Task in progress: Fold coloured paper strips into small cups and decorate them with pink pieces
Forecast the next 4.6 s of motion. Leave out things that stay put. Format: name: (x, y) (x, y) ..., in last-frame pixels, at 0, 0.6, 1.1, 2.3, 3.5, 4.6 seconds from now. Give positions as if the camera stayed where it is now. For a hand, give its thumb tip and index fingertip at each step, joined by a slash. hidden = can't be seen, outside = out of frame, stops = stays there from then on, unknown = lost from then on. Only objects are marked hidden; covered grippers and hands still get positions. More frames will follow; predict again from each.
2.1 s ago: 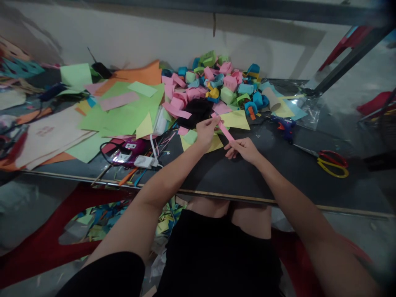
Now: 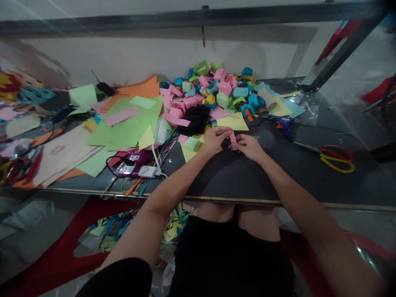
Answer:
pink paper strip: (233, 140) (239, 133) (239, 133) (235, 136) stops
left hand: (233, 132)/(232, 131) (232, 136)/(235, 135) (233, 135)/(235, 135) (233, 137)/(231, 138) (230, 131)/(228, 142) (235, 133)/(232, 137)
right hand: (229, 144)/(232, 141) (239, 133)/(240, 133) (239, 133)/(240, 134) (238, 134)/(237, 138) (240, 132)/(238, 137) (236, 136)/(235, 139)

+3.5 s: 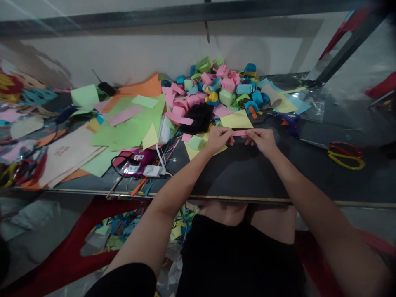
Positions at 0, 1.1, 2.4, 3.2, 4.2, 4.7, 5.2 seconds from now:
left hand: (234, 129)/(232, 140) (240, 131)/(237, 135) (237, 137)/(243, 130) (239, 142)/(242, 134) (243, 136)/(244, 132) stops
right hand: (245, 130)/(242, 135) (242, 134)/(240, 137) (249, 127)/(240, 138) (240, 140)/(239, 138) (241, 132)/(243, 132) (245, 130)/(239, 127) (244, 130)/(241, 127)

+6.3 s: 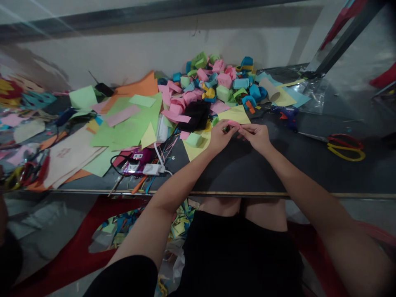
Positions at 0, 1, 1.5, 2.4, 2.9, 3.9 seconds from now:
pink paper strip: (238, 126) (236, 127) (235, 128) (239, 135) (238, 131) (241, 135)

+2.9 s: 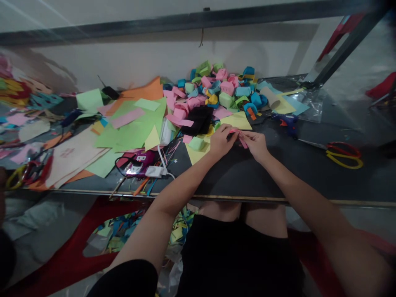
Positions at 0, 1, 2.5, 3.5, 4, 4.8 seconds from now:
right hand: (239, 134)/(235, 132) (240, 133)/(237, 134) (238, 134)/(236, 135) (238, 135)/(236, 137) (236, 136)/(236, 139) (246, 130)/(240, 134)

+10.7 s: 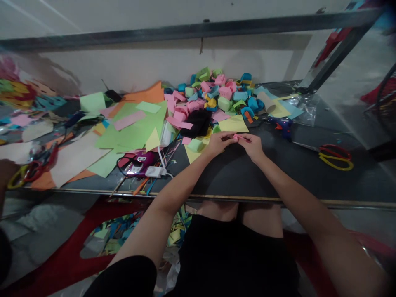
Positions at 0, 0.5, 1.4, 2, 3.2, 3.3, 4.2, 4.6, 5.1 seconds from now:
left hand: (237, 139)/(237, 135) (237, 138)/(235, 140) (238, 139)/(234, 143) (235, 141)/(239, 138) (236, 146)/(238, 143) (236, 146)/(238, 144) (237, 139)/(237, 138) stops
right hand: (234, 137)/(234, 137) (233, 140)/(233, 141) (234, 140)/(233, 140) (236, 138)/(235, 140) (234, 144)/(235, 147) (234, 145)/(234, 146) (237, 140)/(237, 141) stops

